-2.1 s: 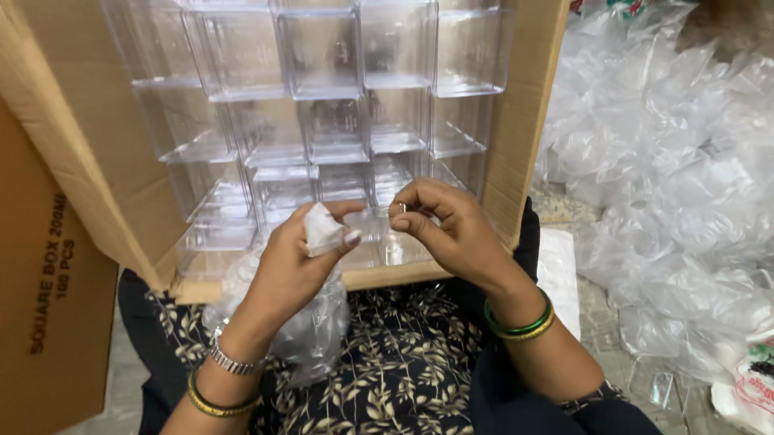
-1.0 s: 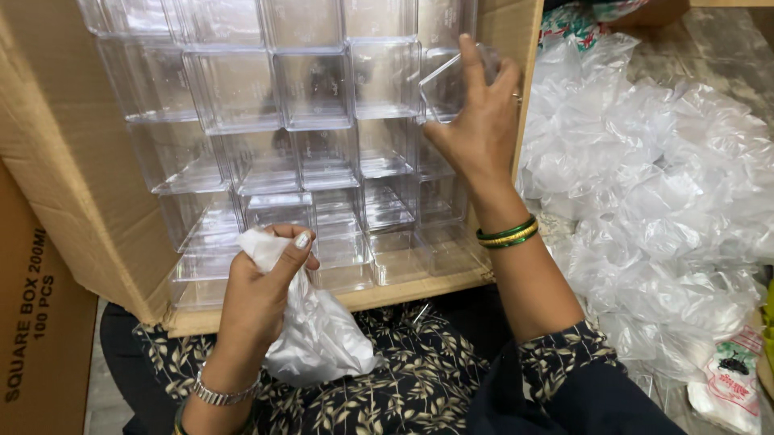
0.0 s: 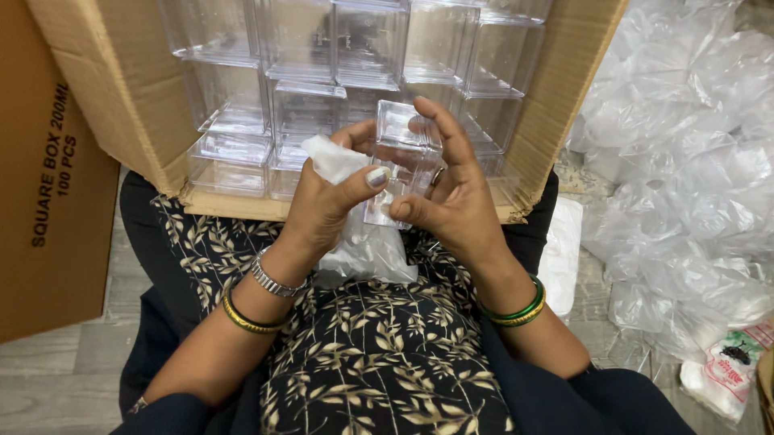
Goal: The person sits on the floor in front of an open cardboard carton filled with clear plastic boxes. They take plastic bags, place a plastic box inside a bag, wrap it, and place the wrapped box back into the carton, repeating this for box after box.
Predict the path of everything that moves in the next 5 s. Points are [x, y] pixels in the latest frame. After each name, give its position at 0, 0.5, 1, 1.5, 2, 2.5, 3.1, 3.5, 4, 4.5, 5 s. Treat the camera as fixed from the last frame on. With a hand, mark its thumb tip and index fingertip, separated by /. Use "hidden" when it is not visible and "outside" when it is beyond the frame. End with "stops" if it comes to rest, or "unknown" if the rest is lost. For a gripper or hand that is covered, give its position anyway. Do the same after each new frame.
bunch of white plastic bags: [363, 236] [361, 244] [369, 247] [366, 203] [355, 218] [367, 228] [351, 243] [355, 228] [396, 233] [372, 246] [378, 232]
clear square plastic box: [403, 163] [408, 169] [404, 169] [420, 127] [425, 131] [425, 131] [425, 131] [420, 114] [435, 173] [440, 225] [492, 244]
thin translucent plastic bag: hidden hidden hidden hidden [402, 195] [392, 195] [417, 224] [407, 167] [433, 192] [438, 243] [483, 251]
left hand: [382, 177]/[383, 127] [383, 186]/[388, 130] [381, 185]/[386, 128] [340, 134]/[334, 95] [346, 151]/[340, 117] [368, 168]/[351, 153] [373, 192]/[383, 205] [382, 142]/[371, 146] [394, 142]/[392, 134] [404, 173]/[399, 183] [410, 183]/[400, 182]
right hand: [399, 212]/[426, 100] [405, 219]/[436, 110] [404, 212]/[427, 116] [401, 146]/[447, 88] [374, 221]/[377, 212] [413, 183]/[426, 174] [475, 173]/[462, 177] [443, 115]/[444, 101] [484, 139]/[484, 129] [483, 184]/[455, 165] [536, 219]/[516, 199]

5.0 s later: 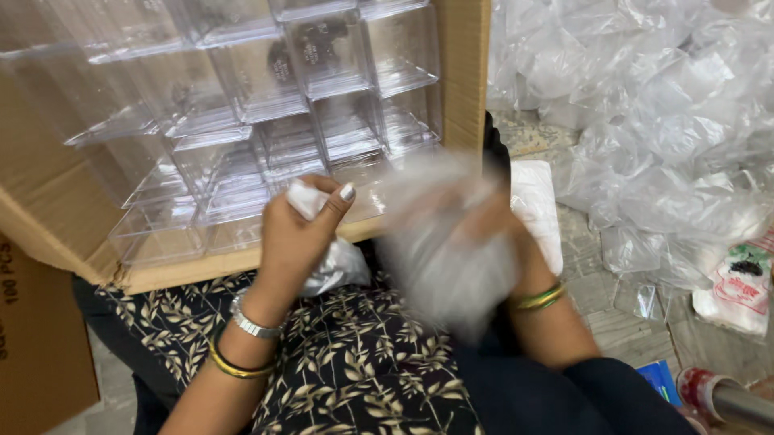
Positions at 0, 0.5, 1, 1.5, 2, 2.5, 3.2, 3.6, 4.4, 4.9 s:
bunch of white plastic bags: [333, 254] [264, 255] [207, 280] [283, 247] [287, 259] [299, 271] [320, 274] [328, 257] [352, 263] [339, 286]
clear square plastic box: hidden hidden [280, 149] [340, 142] [342, 146] [342, 146] [342, 146] [342, 146] [374, 187] [365, 208]
thin translucent plastic bag: hidden hidden hidden hidden hidden [314, 201] [340, 213] [357, 196] [379, 188] [363, 210]
left hand: [351, 197]/[343, 197] [216, 213]/[242, 183] [172, 247]/[175, 215] [230, 198]/[225, 184] [266, 203]/[260, 186] [284, 210]/[262, 181] [286, 191]/[298, 194] [321, 184]/[310, 177] [329, 158]/[331, 154] [326, 177]/[330, 189]
right hand: [490, 196]/[466, 180] outside/[622, 2] [256, 149]/[242, 116] [313, 245]/[304, 207] [307, 292]/[302, 262] [339, 199]/[331, 188] [372, 192]/[368, 207] [387, 147]/[388, 131] [412, 131]/[401, 118] [396, 162]/[364, 147]

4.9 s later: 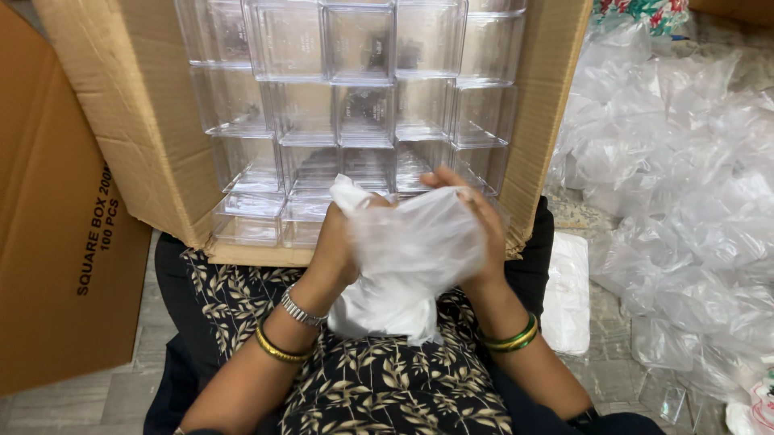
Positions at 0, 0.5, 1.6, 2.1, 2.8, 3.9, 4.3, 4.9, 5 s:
bunch of white plastic bags: [381, 302] [373, 277] [256, 125] [260, 172] [277, 243] [395, 288] [392, 284] [397, 219] [397, 221]
clear square plastic box: [426, 236] [549, 183] hidden hidden hidden hidden hidden hidden hidden
clear square plastic box: hidden hidden [432, 49] [441, 15] [435, 121] [433, 132] [433, 132] [426, 105] [430, 120]
clear square plastic box: hidden hidden [366, 53] [367, 20] [368, 121] stops
clear square plastic box: hidden hidden [299, 55] [292, 20] [301, 119] stops
thin translucent plastic bag: [417, 239] [542, 188] hidden hidden hidden hidden hidden hidden hidden
thin translucent plastic bag: hidden hidden hidden hidden hidden [409, 225] [410, 221] [435, 158] [438, 159]
left hand: [394, 204]/[393, 215] [377, 196]/[374, 204] [284, 18]/[264, 10] [288, 72]/[269, 81] [301, 165]/[274, 160] [387, 210]/[371, 179] [374, 187]/[377, 192] [401, 119]/[391, 108] [401, 119]/[392, 110]
right hand: [457, 205]/[430, 187] [592, 193]/[588, 198] [429, 15]/outside [437, 62]/[459, 28] [431, 171]/[465, 122] [439, 199]/[437, 191] [456, 203]/[450, 199] [460, 120]/[459, 93] [466, 120]/[458, 103]

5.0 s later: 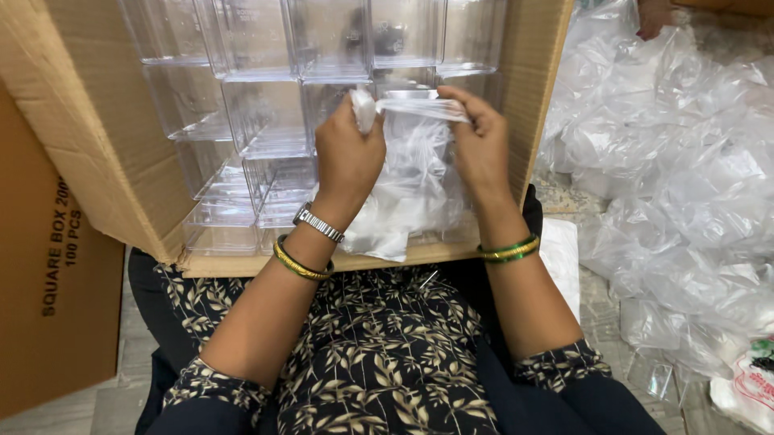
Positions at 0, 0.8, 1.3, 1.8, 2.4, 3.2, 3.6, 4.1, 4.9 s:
bunch of white plastic bags: [381, 217] [345, 314] [387, 264] [390, 268] [370, 288] [384, 266] [384, 265] [381, 288] [362, 266]
clear square plastic box: [409, 111] [425, 324] [622, 236] hidden hidden hidden hidden hidden hidden
clear square plastic box: hidden hidden [407, 165] [407, 165] [407, 165] [407, 165] [425, 213] [451, 268] [609, 216]
thin translucent plastic bag: [420, 151] [412, 329] [622, 233] hidden hidden hidden hidden hidden hidden
thin translucent plastic bag: hidden hidden hidden hidden [394, 243] [420, 216] [426, 217] [451, 265] [609, 212]
left hand: [379, 110]/[369, 101] [405, 229]/[404, 223] [347, 191]/[366, 166] [352, 195]/[367, 157] [372, 222]/[354, 217] [386, 181]/[375, 183] [394, 175]/[384, 167] [399, 198]/[405, 198] [328, 200]/[355, 183]
right hand: [447, 108]/[439, 91] [440, 285]/[422, 261] [644, 216]/[662, 233] [410, 241]/[421, 224] [418, 208]/[418, 203] [453, 175]/[452, 152] [463, 186]/[458, 164] [454, 234]/[431, 213] [642, 224]/[648, 220]

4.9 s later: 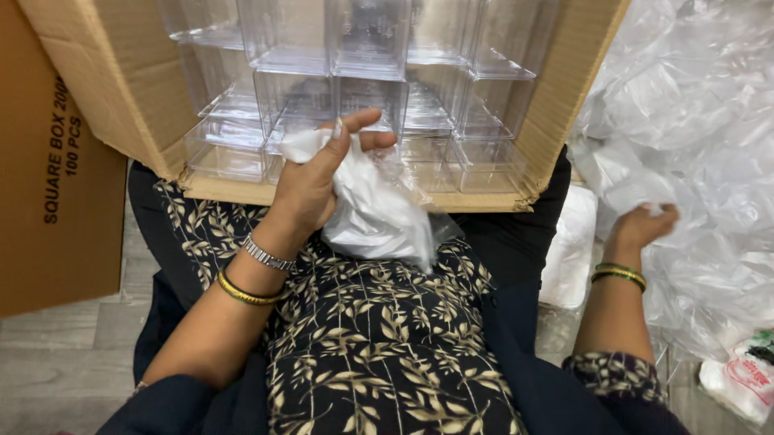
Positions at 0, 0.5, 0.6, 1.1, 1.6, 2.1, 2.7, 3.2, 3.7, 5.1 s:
bunch of white plastic bags: [373, 205] [370, 207] [362, 204] [358, 215] [358, 231] [366, 86] [411, 118] [387, 214] [393, 221] [319, 205]
clear square plastic box: hidden hidden hidden hidden outside outside outside [453, 127] [492, 226] hidden
clear square plastic box: hidden hidden hidden hidden hidden hidden outside outside outside [470, 74]
thin translucent plastic bag: hidden hidden hidden [376, 176] [406, 130] outside [461, 17] [445, 142] [480, 229] hidden
left hand: [343, 128]/[373, 115] [333, 117]/[371, 97] [333, 125]/[359, 99] [355, 149]/[344, 142] [346, 109]/[355, 125] outside outside [409, 88]/[415, 84] [429, 141]/[423, 139] [319, 150]/[318, 130]
right hand: [668, 200]/[675, 197] [378, 171]/[393, 162] [374, 148]/[374, 144] [393, 140]/[395, 131] [479, 73]/[457, 93] outside outside [510, 106]/[488, 64] [542, 224]/[507, 176] [478, 58]/outside

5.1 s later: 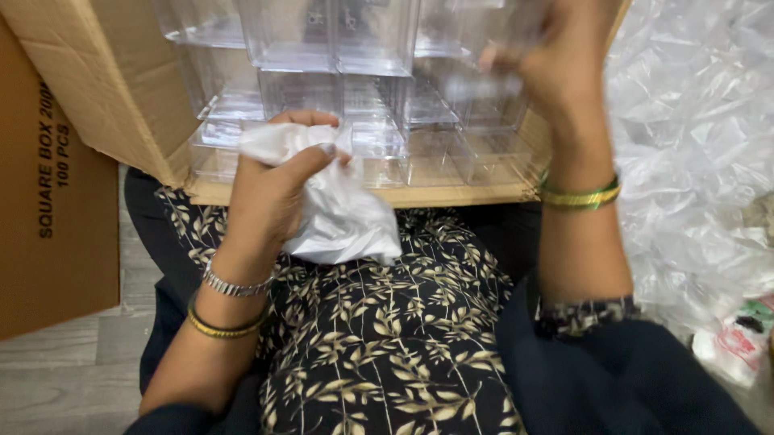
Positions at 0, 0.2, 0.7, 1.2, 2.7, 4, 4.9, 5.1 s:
bunch of white plastic bags: [333, 205] [364, 206] [400, 206] [399, 221] [412, 218] [393, 206] [349, 196] [361, 196]
clear square plastic box: [478, 66] [444, 117] [447, 99] [447, 99] [463, 163] [657, 144] hidden hidden
clear square plastic box: hidden hidden hidden hidden hidden hidden [462, 38] [469, 80]
thin translucent plastic bag: hidden hidden hidden [432, 185] [458, 176] [657, 142] hidden hidden
left hand: [330, 150]/[328, 129] [374, 153]/[361, 137] [395, 155]/[386, 126] [401, 161]/[389, 157] [429, 128]/[429, 134] [380, 131]/[399, 115] [336, 142]/[323, 125] [355, 134]/[341, 121]
right hand: [484, 50]/outside [448, 137]/[463, 88] [425, 155]/[419, 146] [458, 153]/[453, 151] [515, 134]/[516, 109] [677, 143]/[695, 157] [471, 56]/[499, 17] [502, 103]/[515, 79]

